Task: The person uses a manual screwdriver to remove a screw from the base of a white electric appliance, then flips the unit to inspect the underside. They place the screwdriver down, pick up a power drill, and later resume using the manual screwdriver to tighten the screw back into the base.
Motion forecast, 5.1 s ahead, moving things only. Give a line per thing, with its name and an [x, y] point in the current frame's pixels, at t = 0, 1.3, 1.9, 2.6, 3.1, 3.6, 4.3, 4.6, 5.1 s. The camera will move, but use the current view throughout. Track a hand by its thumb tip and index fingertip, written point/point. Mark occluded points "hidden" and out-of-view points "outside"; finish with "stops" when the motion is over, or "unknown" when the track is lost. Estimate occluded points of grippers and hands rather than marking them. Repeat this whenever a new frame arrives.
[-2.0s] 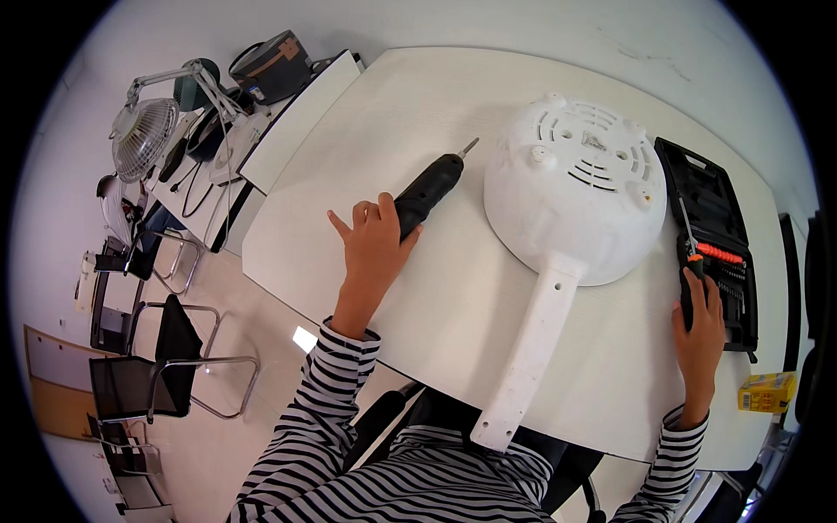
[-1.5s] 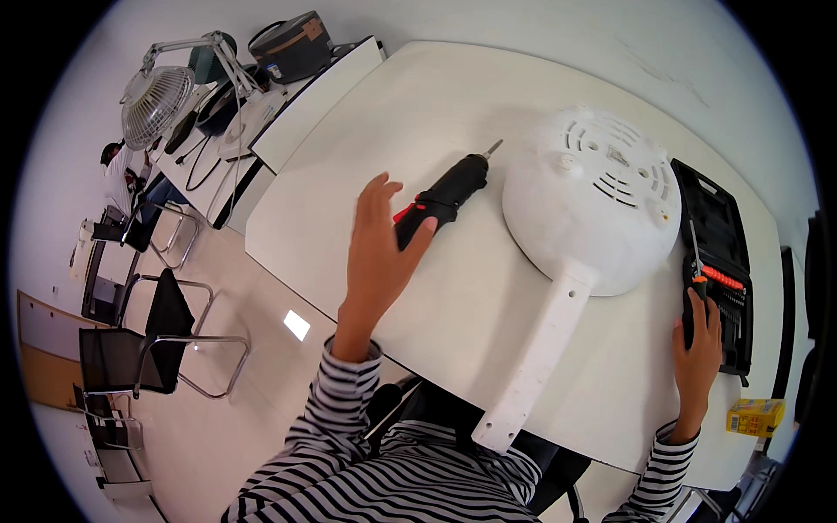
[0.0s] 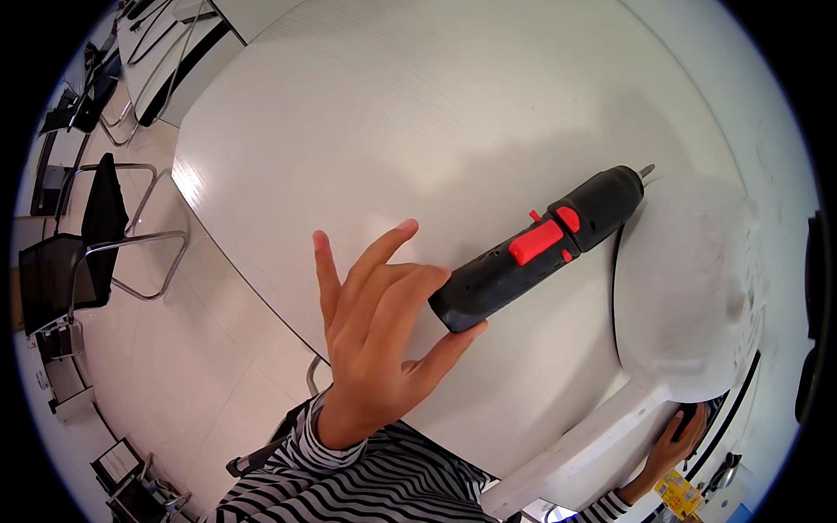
black cordless power screwdriver: [543, 246] [540, 242] [528, 224] [534, 191] stops
left hand: [470, 313]/[444, 274] [470, 315]/[443, 271] [456, 294]/[422, 251] [467, 331]/[514, 332] [614, 340]/[630, 364] [601, 369]/[614, 387] [593, 371]/[617, 382] [590, 379]/[622, 389] [594, 376]/[627, 388]
right hand: [685, 415]/[702, 403] [685, 416]/[701, 406] [683, 410]/[697, 394] [673, 412]/[690, 402] [633, 401]/[633, 409] stops

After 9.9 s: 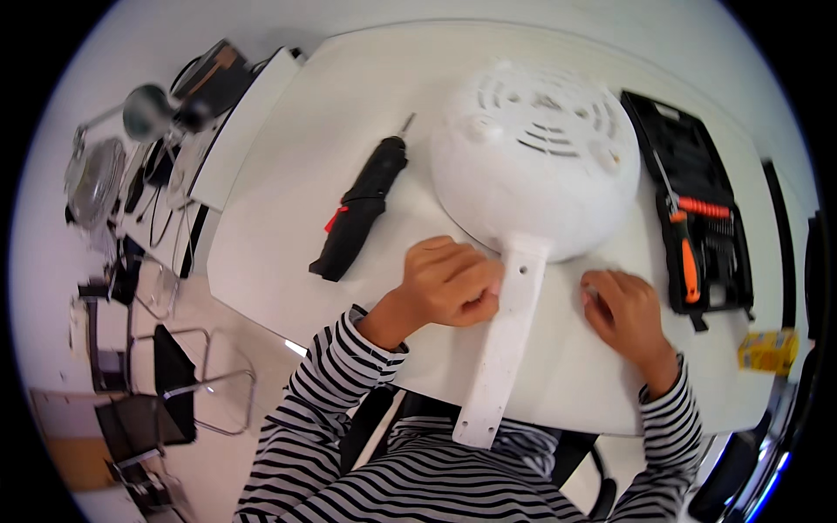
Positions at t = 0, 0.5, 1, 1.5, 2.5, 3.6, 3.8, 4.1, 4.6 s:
orange and black manual screwdriver: [681, 233] [681, 233] [681, 233] [681, 233] [681, 233] [681, 233] [681, 233] [681, 233] [669, 221]
left hand: [480, 276]/[492, 270] [462, 243]/[490, 240] [467, 250]/[492, 250] [472, 270]/[512, 258] [466, 273]/[512, 260] [470, 271]/[501, 264] [469, 271]/[490, 268] [475, 276]/[495, 275] [466, 289]/[483, 290]
right hand: [591, 298]/[592, 285] [587, 300]/[592, 287] [588, 302]/[588, 286] [585, 299]/[593, 290] [585, 303]/[584, 281] [574, 308]/[569, 286] [572, 310]/[566, 281] [569, 313]/[564, 291] [657, 242]/[668, 217]

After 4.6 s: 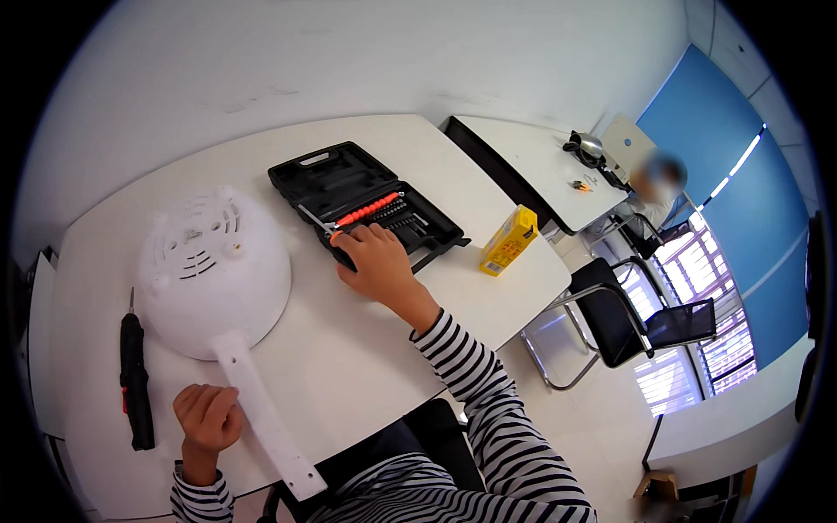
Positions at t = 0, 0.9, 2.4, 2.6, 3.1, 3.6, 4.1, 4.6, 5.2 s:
orange and black manual screwdriver: [340, 243] [239, 168] [225, 140] [227, 140] [217, 143] stops
left hand: [222, 399]/[229, 391] [148, 230]/[156, 211] [169, 198]/[171, 178] [172, 198]/[174, 180] [174, 200]/[177, 182] [169, 200]/[171, 181] stops
right hand: [341, 265]/[336, 241] [262, 173]/[265, 144] [217, 103]/[240, 72] [221, 98]/[244, 69] [211, 106]/[229, 72] [207, 102]/[222, 64] [203, 104]/[218, 64] [201, 104]/[215, 66] [211, 94]/[224, 57]

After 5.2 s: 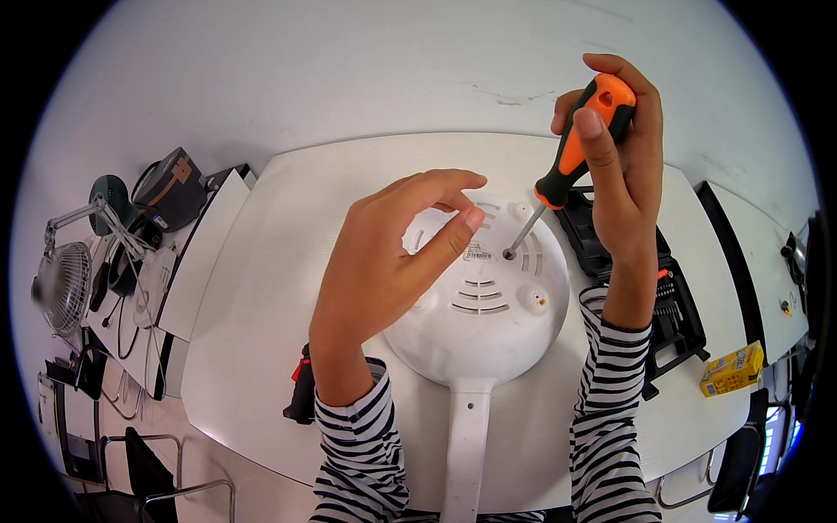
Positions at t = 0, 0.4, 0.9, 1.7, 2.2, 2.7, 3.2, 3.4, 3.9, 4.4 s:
black cordless power screwdriver: [303, 375] [303, 375] [303, 375] [269, 317] [268, 326] stops
orange and black manual screwdriver: [566, 170] [568, 169] [566, 171] [557, 177] [562, 175] [561, 171] [558, 171] [552, 187] [575, 292] [659, 389]
white electric pan with long handle: [477, 294] [477, 294] [477, 294] [477, 294] [477, 294] [477, 294] [469, 289] [457, 299] [470, 342] [514, 392]
left hand: [476, 213]/[471, 187] [476, 212]/[469, 184] [372, 290]/[360, 252] [280, 330]/[272, 294] [323, 300]/[312, 269] [445, 305]/[440, 261] [470, 484]/[431, 440] [413, 489]/[386, 442] [301, 450]/[315, 399] [306, 429]/[339, 386]
right hand: [585, 110]/[584, 59] [586, 109]/[585, 61] [583, 109]/[580, 62] [547, 121]/[556, 65] [557, 116]/[566, 59] [563, 111]/[565, 58] [562, 114]/[564, 62] [567, 122]/[560, 66] [630, 223]/[597, 108] [742, 375]/[734, 212]

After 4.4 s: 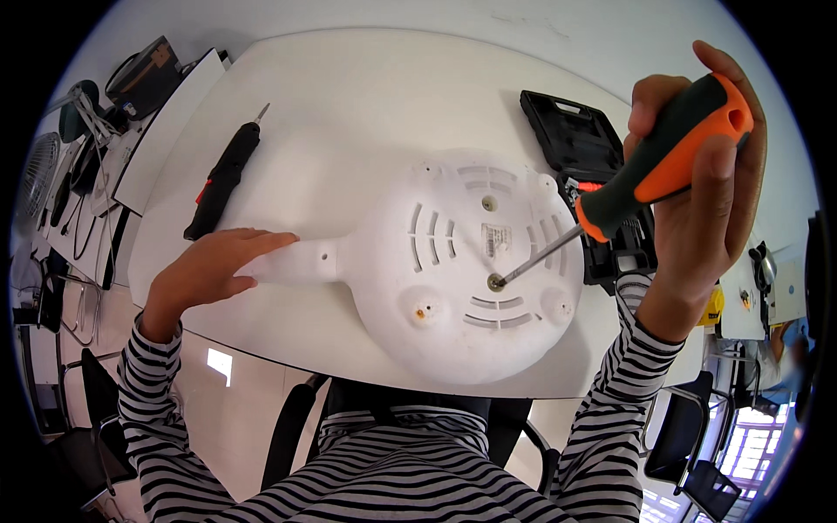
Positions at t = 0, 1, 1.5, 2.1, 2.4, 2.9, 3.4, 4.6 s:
orange and black manual screwdriver: [634, 187] [603, 190] [597, 175] [611, 190] [611, 185] [623, 201] [633, 275] [656, 263]
white electric pan with long handle: [467, 265] [500, 314] stops
left hand: [247, 288]/[287, 238] [775, 185]/[746, 99] [711, 127]/[710, 61] [790, 184]/[699, 33] [752, 182]/[700, 50] [764, 189]/[726, 94] [789, 257]/[737, 139] [781, 207]/outside
right hand: [718, 147]/[684, 45] [695, 133]/[627, 48] [556, 169]/[590, 110] [628, 232]/[594, 127] [605, 182]/[634, 122] [662, 263]/[649, 104] [689, 273]/[674, 103] [769, 289]/[721, 66]

